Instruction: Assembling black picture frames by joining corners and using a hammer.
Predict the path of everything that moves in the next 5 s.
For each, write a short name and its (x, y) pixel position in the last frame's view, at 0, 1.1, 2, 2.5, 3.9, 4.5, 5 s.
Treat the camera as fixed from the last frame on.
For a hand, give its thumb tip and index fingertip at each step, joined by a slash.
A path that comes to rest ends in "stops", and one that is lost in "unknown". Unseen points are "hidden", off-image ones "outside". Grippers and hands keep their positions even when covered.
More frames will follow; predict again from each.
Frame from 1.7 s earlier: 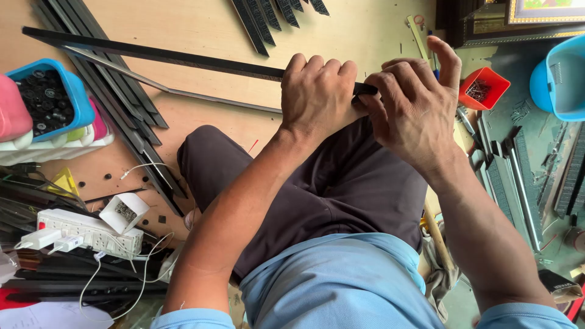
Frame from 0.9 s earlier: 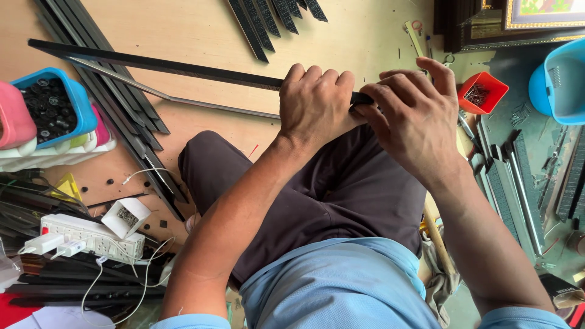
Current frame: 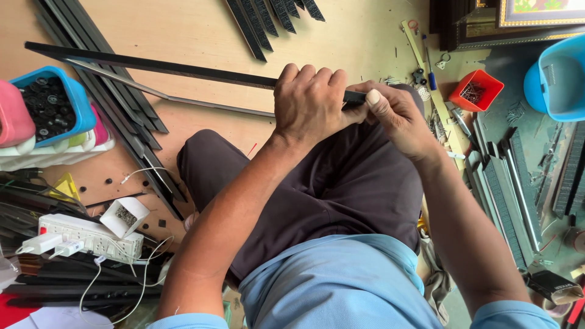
left hand: (372, 103)/(329, 98) (358, 99)/(331, 99) (369, 93)/(324, 101) (367, 94)/(320, 103) (376, 105)/(327, 102) (372, 105)/(329, 101) (378, 112)/(329, 104)
right hand: (371, 94)/(348, 96) (352, 110)/(359, 94) (492, 91)/(490, 86) (474, 96)/(478, 90) (366, 91)/(368, 94) (362, 94)/(358, 96) (359, 112)/(364, 79)

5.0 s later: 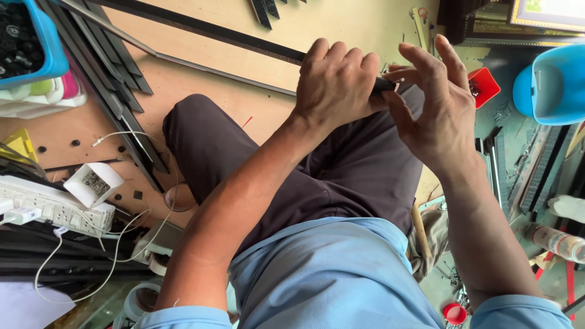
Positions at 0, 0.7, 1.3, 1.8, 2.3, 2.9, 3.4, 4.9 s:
black rectangular picture frame: (215, 32) (237, 36) (234, 31) (230, 36) (233, 39) (234, 37) (238, 38) outside
wooden-handled hammer: (420, 230) (420, 230) (505, 141) (535, 97) (461, 109) (514, 119) (457, 113) hidden
small metal nail: (397, 86) (401, 75) (401, 71) hidden hidden hidden hidden hidden
left hand: (409, 95)/(354, 82) (408, 76)/(355, 73) (408, 74)/(359, 67) (402, 79)/(355, 77) (392, 82)/(354, 76) (408, 87)/(365, 77) (399, 86)/(358, 81) outside
right hand: (389, 93)/(408, 54) (434, 190)/(443, 192) (485, 161)/(502, 141) (525, 136)/(525, 110) (487, 146)/(480, 123) (476, 151)/(471, 116) (479, 139)/(471, 108) (421, 211)/(434, 198)

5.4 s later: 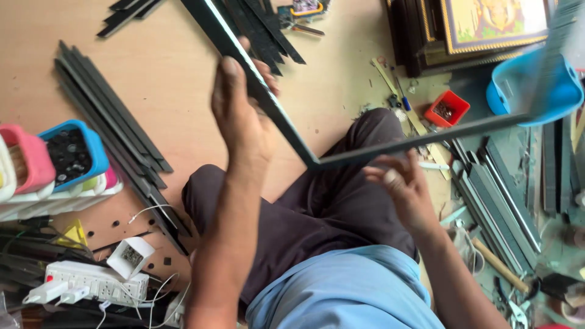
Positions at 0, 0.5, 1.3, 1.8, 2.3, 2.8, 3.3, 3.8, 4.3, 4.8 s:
black rectangular picture frame: (366, 91) (470, 138) hidden hidden hidden hidden hidden hidden hidden hidden
bunch of short black frame strips: hidden outside outside (572, 113) outside (456, 174) (414, 190) stops
L-shaped black frame half: hidden hidden hidden hidden hidden (222, 58) (203, 43) (192, 44) (309, 92) (271, 114)
left hand: (230, 60)/(245, 38) (418, 72)/(418, 70) (201, 155)/(201, 152) unknown
right hand: (388, 172)/(397, 141) (529, 185)/(522, 174) unknown

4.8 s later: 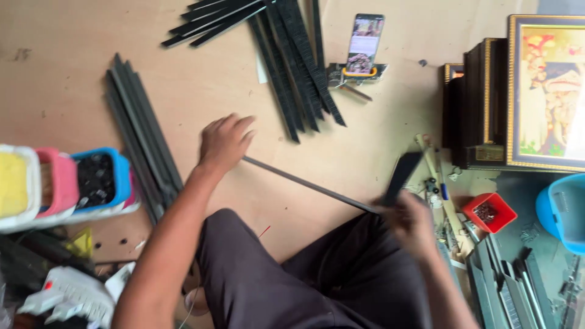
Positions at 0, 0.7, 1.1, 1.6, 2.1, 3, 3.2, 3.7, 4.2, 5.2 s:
L-shaped black frame half: (315, 187) (287, 184) (273, 191) (264, 219) (236, 210) (220, 207) (220, 212) (220, 211) (230, 205) (241, 204)
L-shaped black frame half: (276, 82) (261, 67) (217, 17) (224, 144) (231, 149) (260, 136) (262, 135) (263, 134) (261, 133) (225, 137)
left hand: (257, 137)/(256, 121) (307, 112)/(312, 103) (266, 66)/(268, 55) (298, 174)/(326, 175) (341, 216)/(352, 199) (346, 209)/(354, 191) (345, 202)/(353, 191) (346, 205)/(357, 192) (355, 207)/(357, 196) (347, 202)/(349, 188)
right hand: (388, 210)/(383, 200) (341, 228)/(339, 209) (334, 210)/(331, 207) (341, 208)/(345, 197) (347, 216)/(353, 207) (348, 205)/(350, 197) (349, 206)/(350, 199) (349, 208)/(349, 199) (366, 206)/(361, 196) (376, 189)/(352, 188)

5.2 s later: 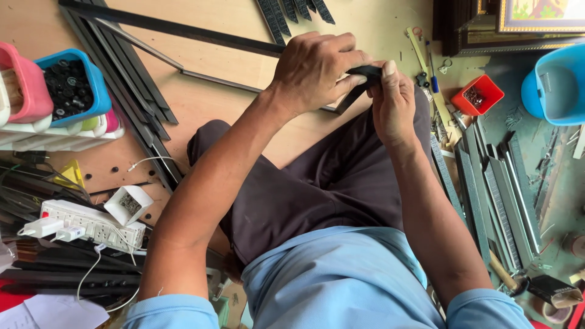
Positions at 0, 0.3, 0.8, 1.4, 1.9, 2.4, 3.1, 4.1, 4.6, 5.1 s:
L-shaped black frame half: (251, 90) (252, 91) (252, 91) (253, 90) (254, 91) (256, 98) (255, 88) (241, 81) (269, 69) (258, 76)
L-shaped black frame half: (219, 38) (216, 41) (217, 40) (220, 39) (219, 37) (214, 42) (221, 35) (228, 46) (246, 46) (223, 44)
left hand: (364, 78)/(366, 61) (363, 78)/(364, 60) (363, 78)/(362, 61) (361, 75)/(362, 58) (369, 92)/(336, 53) (380, 82)/(336, 69) (387, 90)/(342, 72) (375, 81)/(340, 69) (381, 75)/(330, 78) (381, 78)/(332, 79)
right hand: (393, 64)/(366, 71) (390, 61)/(375, 65) (388, 60)/(378, 64) (380, 58)/(375, 51) (380, 55)/(378, 51) (379, 55)/(374, 53) (370, 86)/(378, 77) (471, 69)/(470, 62) (493, 100)/(495, 93) (489, 96)/(492, 97)

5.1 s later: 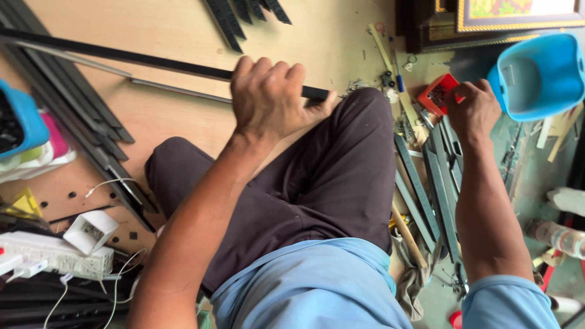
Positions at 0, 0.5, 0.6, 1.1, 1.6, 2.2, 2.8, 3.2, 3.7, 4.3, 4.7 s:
wooden-handled hammer: (408, 236) (408, 236) (408, 236) (408, 236) (408, 236) (408, 236) (408, 236) (408, 236) (408, 236) (411, 239) (448, 158)
L-shaped black frame half: (206, 96) (205, 102) (203, 102) (203, 106) (192, 106) (186, 104) (195, 105) (200, 105) (199, 101) (200, 106) (201, 108)
L-shaped black frame half: (160, 63) (145, 60) (143, 59) (153, 61) (170, 65) (180, 70) (170, 64) (169, 60) stops
small metal nail: hidden hidden hidden hidden (327, 94) (323, 107) (325, 96) (327, 87) (333, 84) stops
left hand: (338, 93)/(288, 94) (340, 97)/(291, 95) (340, 97)/(291, 95) (338, 95)/(290, 91) (336, 95)/(290, 93) (329, 92)/(291, 96) (340, 100)/(293, 93) (346, 101)/(294, 94) (343, 94)/(297, 88) (340, 91)/(298, 87) (336, 89)/(295, 87)
right hand: (451, 96)/(453, 96) (458, 96)/(458, 94) (463, 96)/(464, 96) (415, 90)/(424, 69) (337, 79)/(335, 81) (322, 86)/(323, 90) (331, 89)/(332, 96) (324, 103)/(318, 53) (393, 132)/(407, 116) (398, 218)/(407, 209) (435, 183)/(442, 157)

